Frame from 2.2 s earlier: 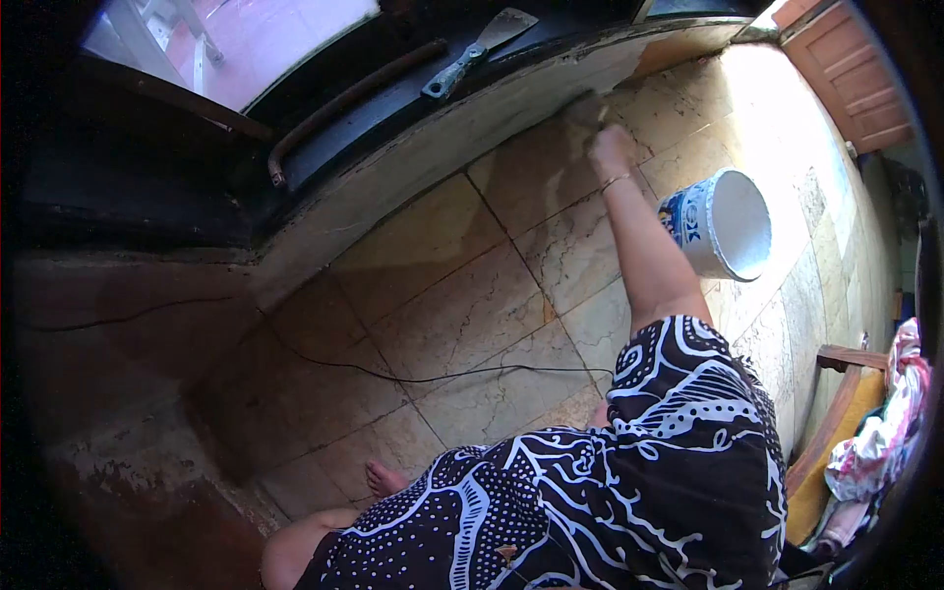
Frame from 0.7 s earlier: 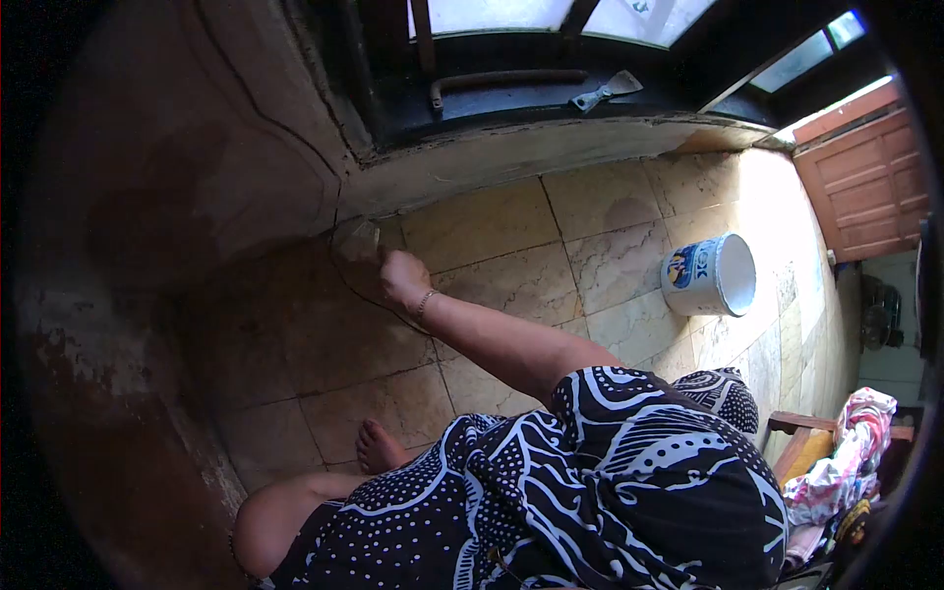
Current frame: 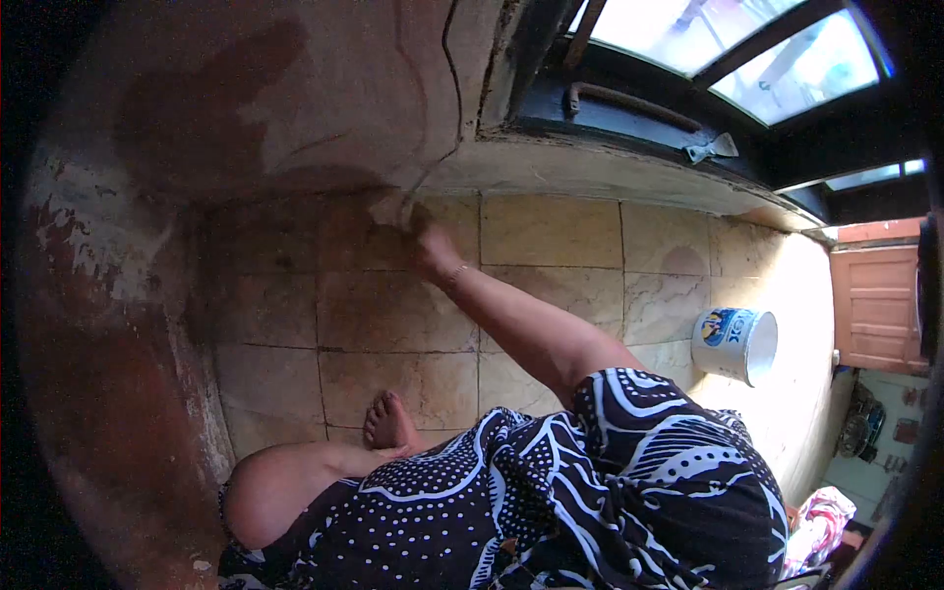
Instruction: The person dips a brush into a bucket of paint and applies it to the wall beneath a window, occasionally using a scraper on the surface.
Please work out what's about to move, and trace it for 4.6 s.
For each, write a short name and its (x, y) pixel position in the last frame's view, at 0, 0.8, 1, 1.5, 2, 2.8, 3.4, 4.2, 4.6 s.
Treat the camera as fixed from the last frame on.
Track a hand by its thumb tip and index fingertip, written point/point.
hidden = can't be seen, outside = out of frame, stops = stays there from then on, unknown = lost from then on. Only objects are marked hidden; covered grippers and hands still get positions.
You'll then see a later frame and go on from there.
wide paintbrush: (395, 214) (476, 211) (592, 219) (658, 222) (732, 226) (453, 216) (645, 221) (774, 359) (745, 342)
right hand: (398, 233)/(408, 213) (486, 231)/(487, 222) (604, 236)/(608, 236) (662, 241)/(663, 247) (716, 236)/(720, 241) (466, 249)/(466, 248) (659, 239)/(659, 237) (791, 370)/(789, 365) (757, 345)/(753, 346)

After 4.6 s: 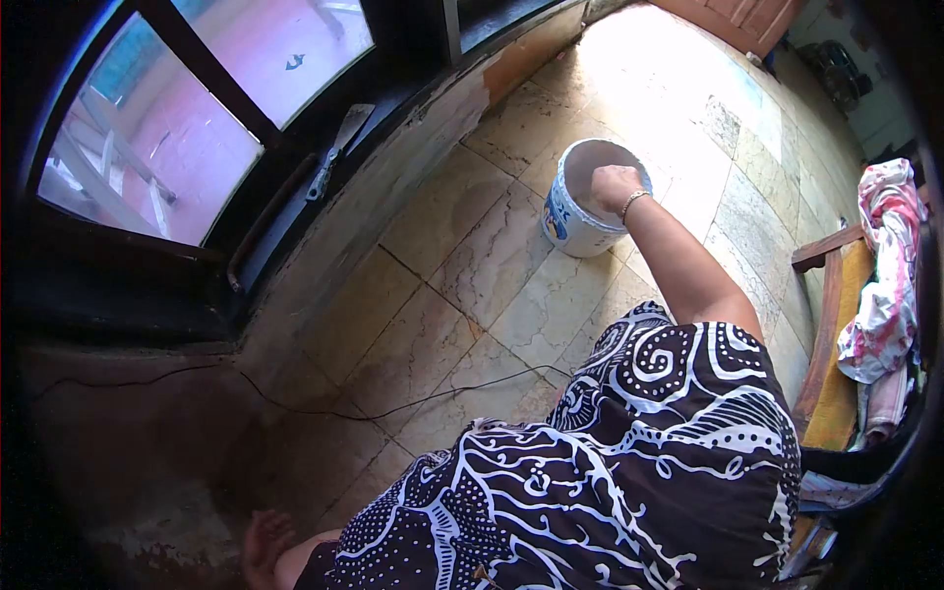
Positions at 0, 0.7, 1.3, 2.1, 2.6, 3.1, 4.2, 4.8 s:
wide paintbrush: (593, 195) (645, 175) (642, 199) (643, 196) (639, 199) (637, 183) (635, 189) (639, 190)
left hand: (257, 510)/(277, 512) (299, 515)/(282, 495) (286, 508)/(275, 493) (291, 504)/(280, 485) (294, 502)/(285, 484) stops
right hand: (605, 183)/(607, 185) (687, 187)/(677, 173) (670, 201)/(675, 192) (673, 197)/(677, 191) (670, 201)/(674, 197) (667, 191)/(671, 185) (666, 203)/(673, 198) (671, 204)/(675, 199)

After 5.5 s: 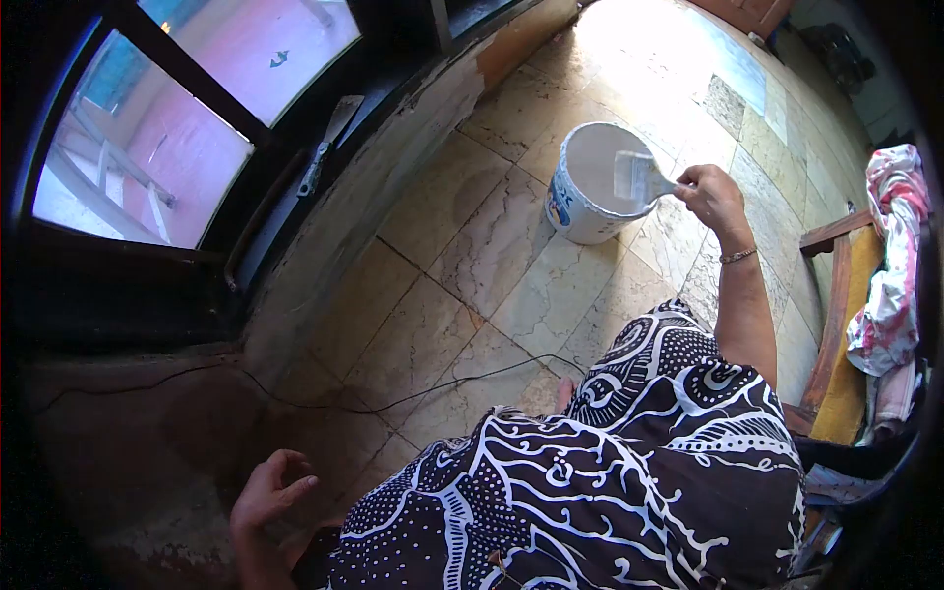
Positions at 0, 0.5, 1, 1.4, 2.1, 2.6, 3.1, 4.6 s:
wide paintbrush: (645, 180) (641, 186) (625, 182) (638, 163) (669, 137) (669, 117) (651, 79) (680, 48)
white paint bucket with blue label: (602, 181) (602, 181) (602, 181) (621, 162) (664, 73) stops
left hand: (316, 480)/(301, 460) (463, 304)/(474, 299) (531, 163)/(569, 206) (576, 140)/(609, 173) (550, 244)/(499, 194) (568, 245)/(509, 187) (565, 247)/(507, 193) (569, 156)/(538, 183)
right hand: (679, 187)/(683, 186) (680, 196)/(678, 202) (661, 185)/(661, 192) (663, 173)/(664, 179) (690, 140)/(695, 143) (692, 116)/(695, 115) (670, 71)/(671, 69) (701, 60)/(698, 62)

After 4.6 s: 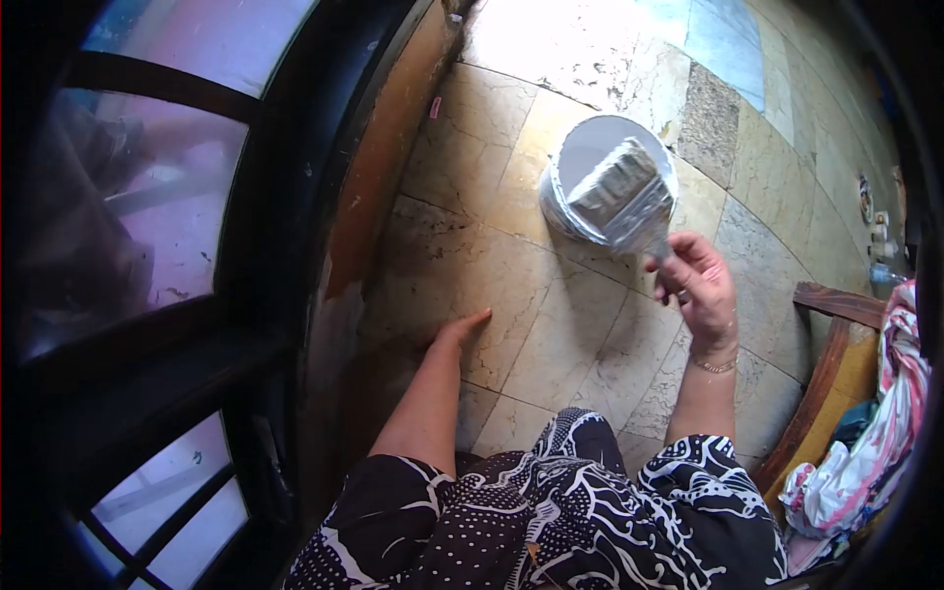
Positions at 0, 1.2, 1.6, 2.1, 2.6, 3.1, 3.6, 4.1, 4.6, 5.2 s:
wide paintbrush: (631, 206) (414, 151) (416, 136) (451, 78) (411, 148) (432, 69) (455, 27) (464, 16) stops
left hand: (489, 311)/(468, 320) (492, 312)/(472, 315) (489, 320)/(463, 327) (493, 313)/(474, 321) (487, 323)/(467, 330) (492, 317)/(467, 327) (489, 323)/(464, 328) (484, 322)/(470, 326) (480, 331)/(465, 338) (485, 325)/(467, 332)
right hand: (670, 253)/(664, 241) (446, 164)/(443, 151) (438, 160)/(440, 149) (464, 99)/(469, 92) (446, 165)/(446, 157) (457, 96)/(451, 85) (468, 49)/(470, 38) (473, 43)/(475, 32) (476, 43)/(474, 33) (475, 27)/(475, 23)

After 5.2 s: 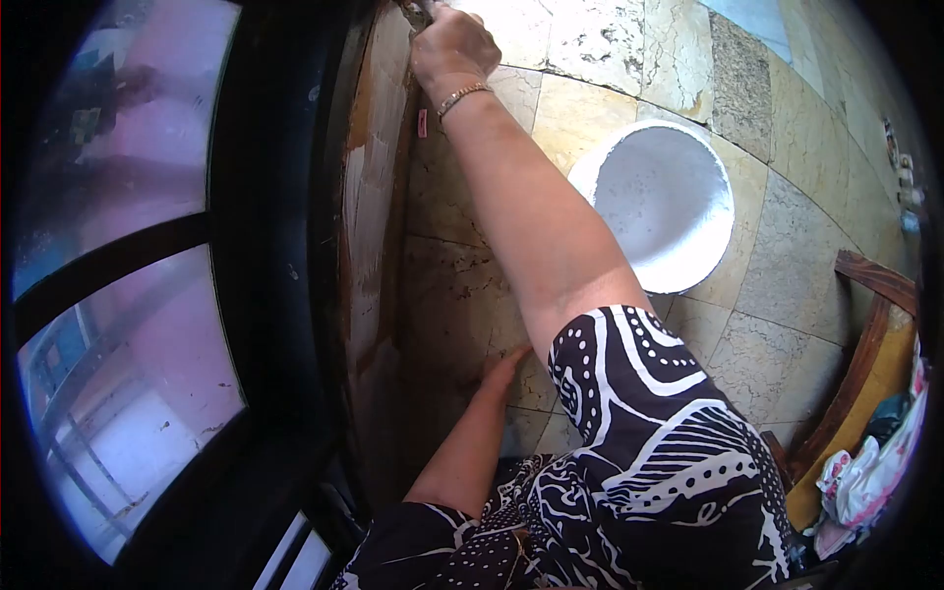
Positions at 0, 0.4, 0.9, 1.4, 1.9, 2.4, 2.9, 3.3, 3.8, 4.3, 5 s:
wide paintbrush: (417, 12) (421, 58) (426, 37) (430, 35) (425, 31) (425, 39) (429, 161) (427, 50) (429, 50) (439, 84) (419, 132)
right hand: (442, 22)/(441, 15) (448, 103)/(444, 78) (459, 79)/(456, 59) (462, 84)/(453, 64) (444, 64)/(442, 48) (441, 68)/(438, 49) (465, 182)/(457, 170) (436, 81)/(435, 74) (437, 77)/(438, 78) (464, 122)/(454, 114) (466, 169)/(454, 147)

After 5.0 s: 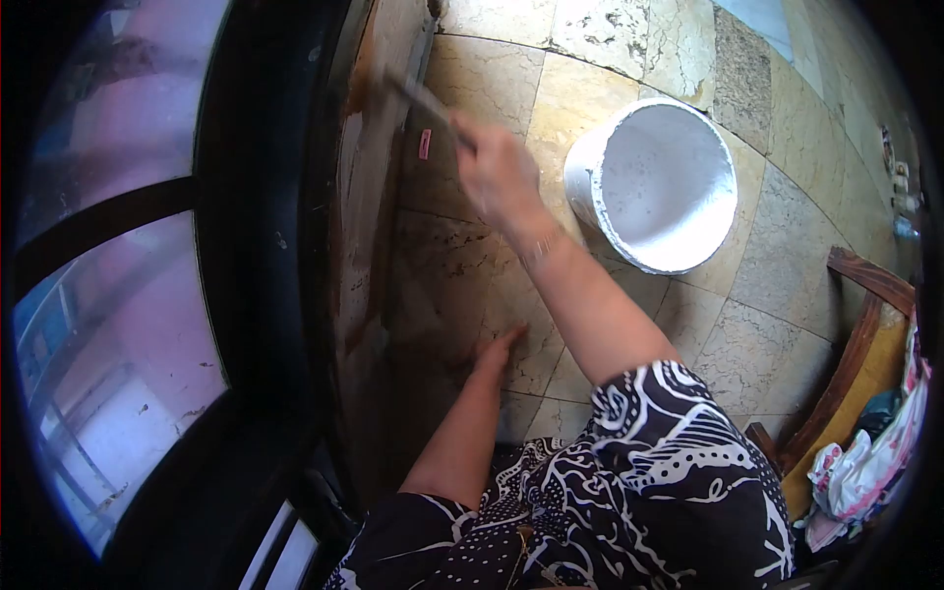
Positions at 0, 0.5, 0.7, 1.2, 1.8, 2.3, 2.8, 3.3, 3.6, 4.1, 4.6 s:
wide paintbrush: (420, 99) (405, 241) (432, 59) (393, 258) (382, 201) (423, 71) (439, 66) (413, 241) (442, 70) (416, 214) (413, 143)
right hand: (468, 138)/(455, 117) (460, 268)/(440, 241) (459, 98)/(454, 72) (449, 282)/(428, 257) (441, 247)/(422, 218) (434, 106)/(435, 94) (445, 102)/(445, 89) (437, 249)/(430, 242) (452, 92)/(446, 96) (429, 247)/(423, 247) (442, 177)/(437, 151)

